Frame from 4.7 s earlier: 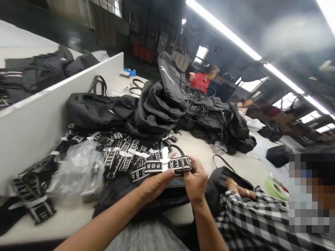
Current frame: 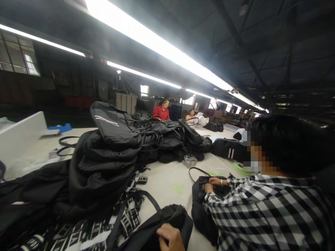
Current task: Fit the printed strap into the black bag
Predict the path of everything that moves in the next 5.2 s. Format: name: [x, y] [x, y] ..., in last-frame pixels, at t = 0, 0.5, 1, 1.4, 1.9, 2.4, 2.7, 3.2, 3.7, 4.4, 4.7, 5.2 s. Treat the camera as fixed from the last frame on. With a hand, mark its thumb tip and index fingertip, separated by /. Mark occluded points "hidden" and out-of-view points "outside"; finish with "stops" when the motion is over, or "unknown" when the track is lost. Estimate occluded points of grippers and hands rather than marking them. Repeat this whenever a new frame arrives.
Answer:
black bag with patterned lining: [156, 234] outside outside outside outside outside outside outside outside outside [149, 249] outside
right hand: [159, 237]/[152, 236] [154, 245]/[151, 245] outside outside/[149, 247] outside outside outside outside outside outside outside outside

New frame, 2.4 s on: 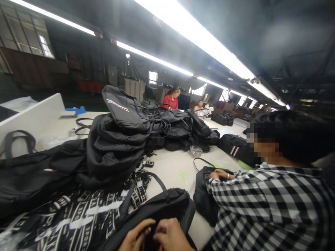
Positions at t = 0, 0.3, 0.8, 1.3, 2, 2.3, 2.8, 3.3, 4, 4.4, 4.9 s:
black bag with patterned lining: [151, 224] [139, 250] outside [138, 250] [139, 247] [155, 220] [139, 247] outside [140, 249] stops
left hand: [151, 230]/[156, 224] [150, 236]/[152, 232] [153, 234]/[154, 233] [154, 236]/[156, 237] [153, 237]/[157, 230] [154, 225]/[153, 222] [149, 213]/[150, 214] [147, 217]/[147, 217] [158, 224]/[157, 232] [154, 230]/[153, 239] [152, 234]/[151, 236]
right hand: [155, 236]/[153, 238] [157, 232]/[156, 236] [154, 235]/[155, 238] [155, 230]/[158, 231] [153, 231]/[153, 226] [151, 227]/[149, 221] [167, 240]/[164, 246] [175, 229]/[173, 235] [156, 232]/[154, 238] [156, 241]/[153, 243] [161, 249]/outside

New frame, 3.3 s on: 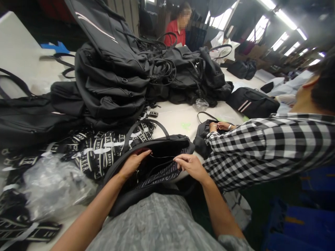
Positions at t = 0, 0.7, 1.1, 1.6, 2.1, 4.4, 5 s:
left hand: [151, 150]/[151, 151] [161, 156]/[160, 160] [158, 159]/[157, 163] [156, 161]/[156, 162] [149, 146]/[148, 147] unknown
right hand: [175, 160]/[173, 162] [159, 160]/[158, 163] [160, 165]/[158, 166] [164, 169]/[163, 172] [178, 176]/[176, 176] unknown

